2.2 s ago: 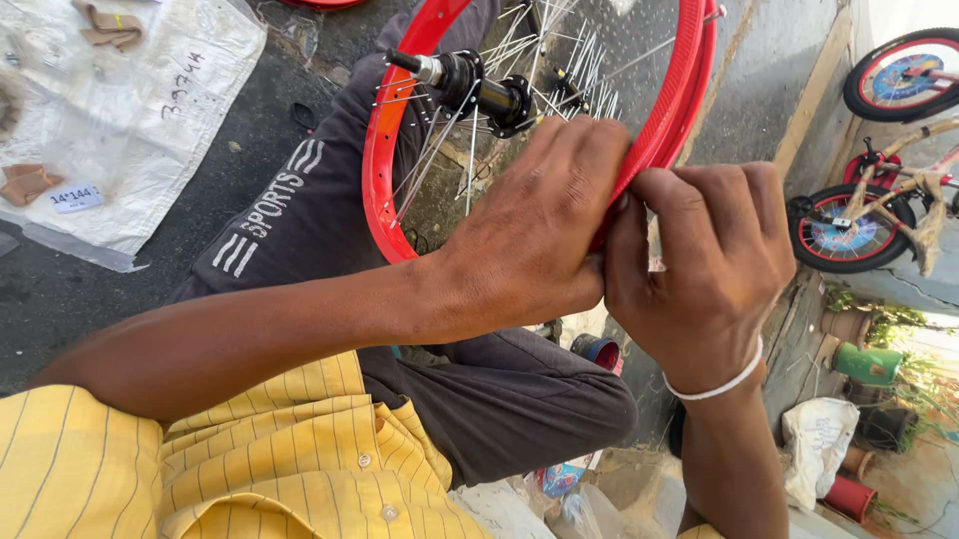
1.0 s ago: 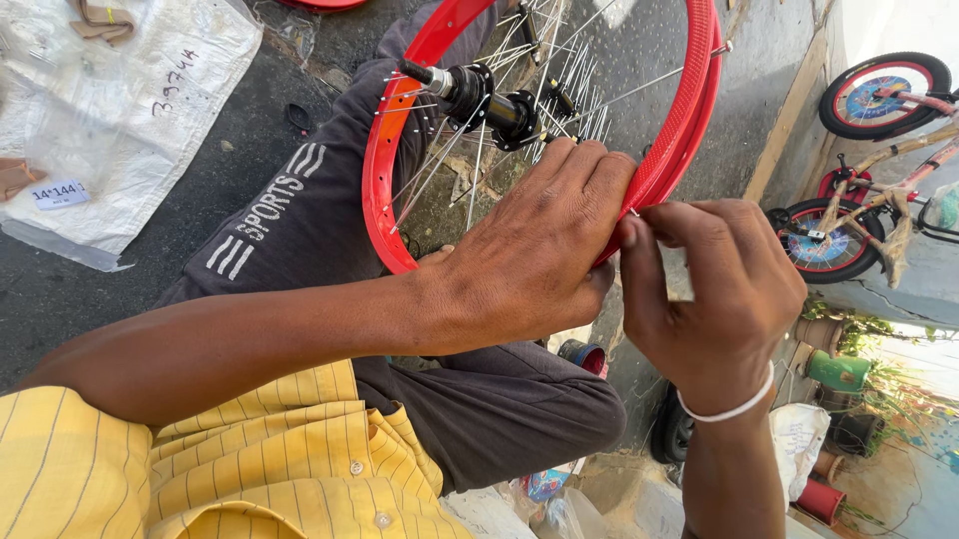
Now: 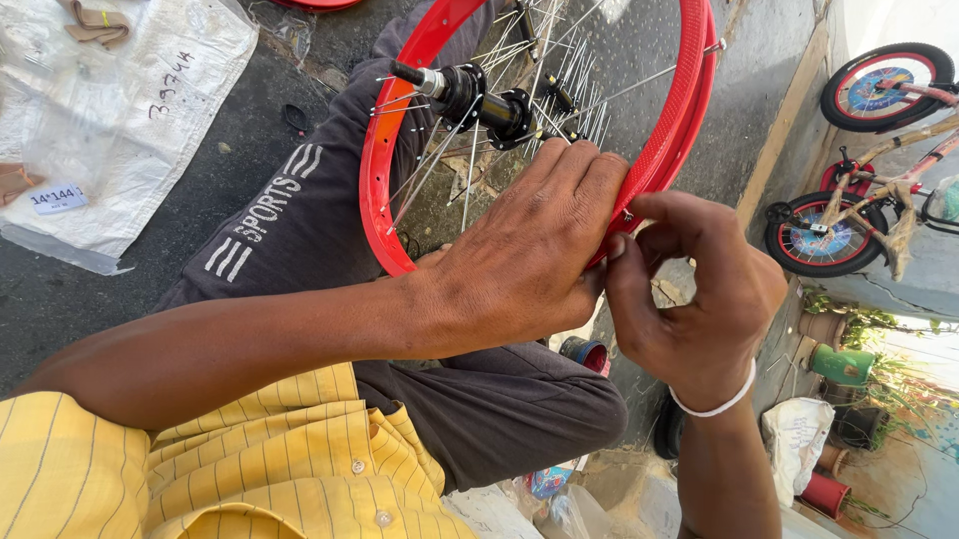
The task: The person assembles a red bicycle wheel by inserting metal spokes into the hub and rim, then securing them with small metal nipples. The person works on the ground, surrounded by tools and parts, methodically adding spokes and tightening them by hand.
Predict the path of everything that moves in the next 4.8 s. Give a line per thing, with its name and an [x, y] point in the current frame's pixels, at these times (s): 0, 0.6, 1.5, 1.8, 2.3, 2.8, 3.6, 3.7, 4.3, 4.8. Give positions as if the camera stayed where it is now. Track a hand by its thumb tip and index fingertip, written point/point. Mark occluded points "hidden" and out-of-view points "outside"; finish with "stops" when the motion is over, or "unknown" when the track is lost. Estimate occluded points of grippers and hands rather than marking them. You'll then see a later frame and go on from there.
red bicycle wheel with black hub and spokes: [529, 112] [559, 97] [507, 117] [480, 84] [489, 101] [412, 75] [447, 96] [454, 89] [523, 168] [489, 163]
left hand: [595, 250]/[618, 199] [583, 124]/[568, 125] [588, 212]/[526, 177] [552, 152]/[497, 122] [588, 100]/[532, 118] [554, 178]/[516, 144] [552, 160]/[534, 114] [557, 178]/[533, 128] [539, 97]/[523, 107] [591, 183]/[583, 120]
right hand: [631, 224]/[645, 208] [682, 209]/[673, 214] [367, 87]/[450, 45] [375, 61]/[412, 44] [398, 56]/[415, 48] [268, 41]/[291, 10] [266, 137]/[297, 92] [236, 70]/[279, 26] [455, 232]/[477, 213] [447, 233]/[424, 231]

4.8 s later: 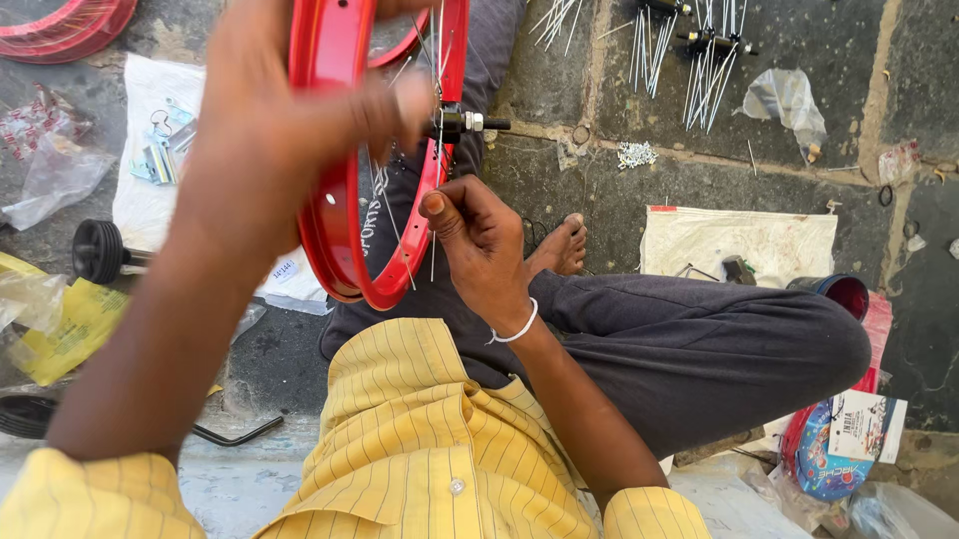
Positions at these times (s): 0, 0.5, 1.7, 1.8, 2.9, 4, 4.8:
red bicycle wheel with black hub and spokes: [382, 120] [397, 113] [351, 72] [356, 77] [396, 79] [361, 70] [380, 53]
left hand: [403, 81]/[383, 18] [439, 217]/[388, 101] [384, 110]/outside [390, 117]/[314, 3] [432, 196]/[415, 108] [387, 244]/[331, 141] [427, 238]/[388, 117]
right hand: [429, 207]/[429, 214] [441, 221]/[431, 156] [445, 164]/[454, 162] [437, 169]/[450, 166] [406, 127]/[400, 77] [619, 180]/[632, 189] [591, 13]/[585, 17]

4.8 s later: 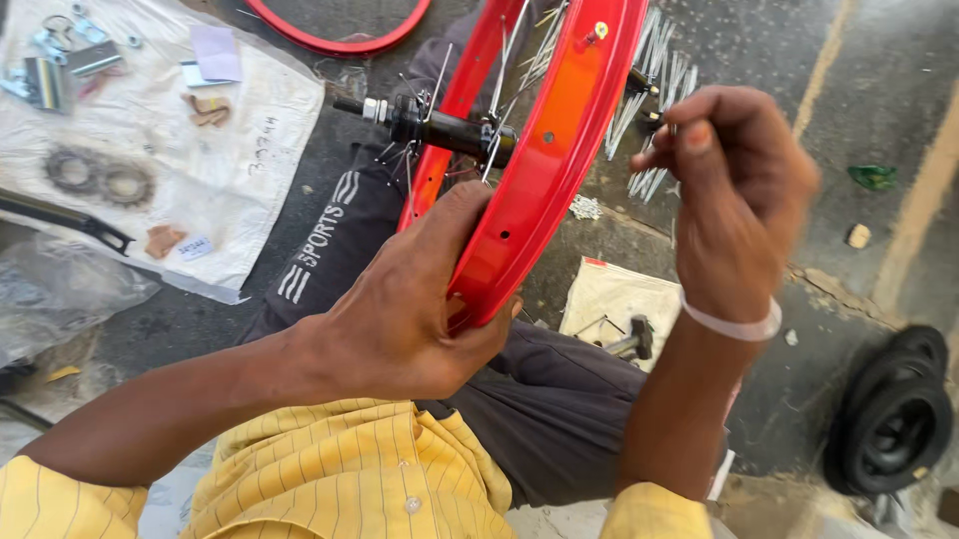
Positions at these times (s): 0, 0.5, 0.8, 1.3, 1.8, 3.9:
red bicycle wheel with black hub and spokes: [509, 135] [477, 168] [464, 164] [465, 165] [474, 166] [451, 170]
small metal spoke nipple: [673, 129] [498, 260] [495, 252] [495, 258] [504, 250] hidden
left hand: [504, 315]/[505, 199] [502, 317]/[518, 218] [503, 325]/[516, 214] [507, 320]/[520, 218] [503, 307]/[521, 220] [394, 238]/[400, 194]
right hand: [684, 149]/[672, 145] [513, 262]/[519, 195] [513, 257]/[523, 210] [499, 265]/[510, 238] [507, 272]/[515, 238] unknown

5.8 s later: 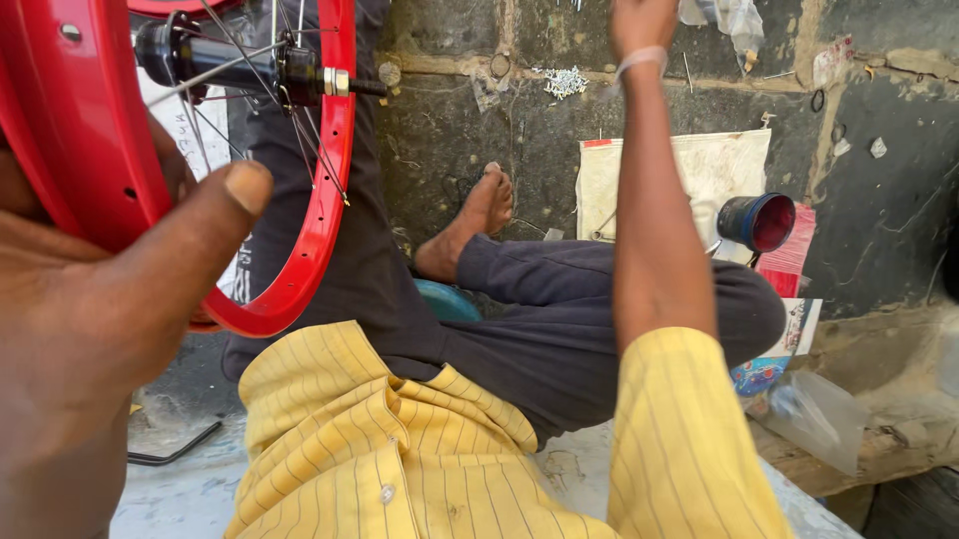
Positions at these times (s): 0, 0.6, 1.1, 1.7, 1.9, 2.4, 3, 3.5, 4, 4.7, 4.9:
red bicycle wheel with black hub and spokes: [187, 90] [90, 36] [176, 54] [204, 89] [197, 86] [149, 117] [281, 121] [276, 117] [270, 117] [263, 123] [243, 120]
small metal spoke nipple: hidden hidden outside [238, 203] hidden hidden hidden hidden hidden hidden hidden
left hand: [244, 195]/[175, 164] [229, 212]/[88, 75] [293, 210]/[194, 96] [344, 259]/[267, 131] [346, 265]/[268, 140] [62, 264]/[36, 145] [98, 259]/[20, 155] [100, 259]/[18, 161] [90, 249]/[4, 152] [78, 268]/outside [81, 306]/outside
right hand: outside [558, 109]/[564, 116] outside [263, 199]/[211, 128] [265, 195]/[168, 131] [197, 183]/[184, 170] [180, 220]/[117, 172] [194, 189]/[178, 197] [164, 218]/[148, 216] [442, 41]/[446, 39] [397, 86]/[385, 54]

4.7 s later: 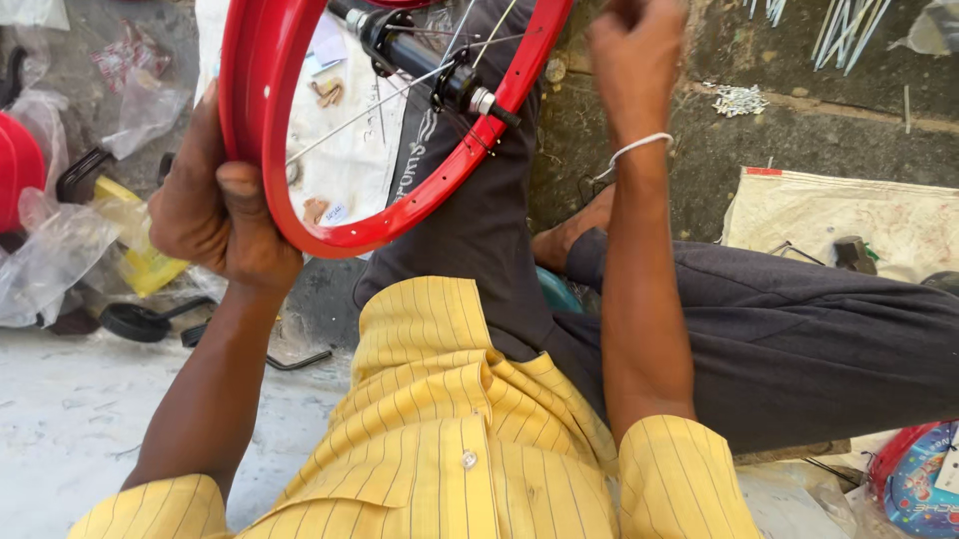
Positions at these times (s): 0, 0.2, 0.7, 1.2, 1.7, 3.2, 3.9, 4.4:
red bicycle wheel with black hub and spokes: [397, 67] [390, 76] [390, 85] [388, 87] [404, 87] [411, 99] [396, 93] [383, 94]
left hand: [237, 173]/[202, 97] [235, 206]/[194, 128] [248, 221]/[324, 176] [238, 191]/[298, 147] [259, 198]/[265, 97] [254, 213]/[328, 178] [259, 217]/[224, 194] [215, 215]/[222, 202]
right hand: [595, 10]/[599, 7] [541, 60]/[534, 27] [522, 44]/[520, 24] [346, 126]/[364, 134] [318, 188]/[289, 154] [517, 61]/[520, 52] [342, 177]/[359, 155] [338, 172]/[358, 150]

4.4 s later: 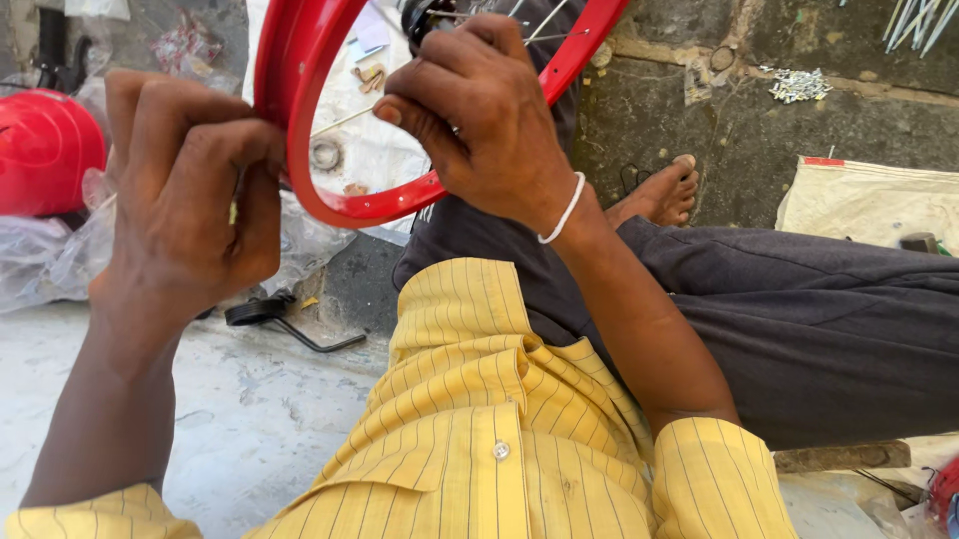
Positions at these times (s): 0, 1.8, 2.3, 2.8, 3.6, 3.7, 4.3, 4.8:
red bicycle wheel with black hub and spokes: [435, 37] [483, 46] [509, 5] outside [519, 16] [497, 8] outside outside
left hand: [260, 152]/[268, 135] [422, 74]/[425, 47] [482, 42]/[460, 1] [477, 67]/[421, 17] [489, 128]/[417, 60] [483, 113]/[411, 53] [510, 134]/[460, 28] [501, 147]/[451, 54]

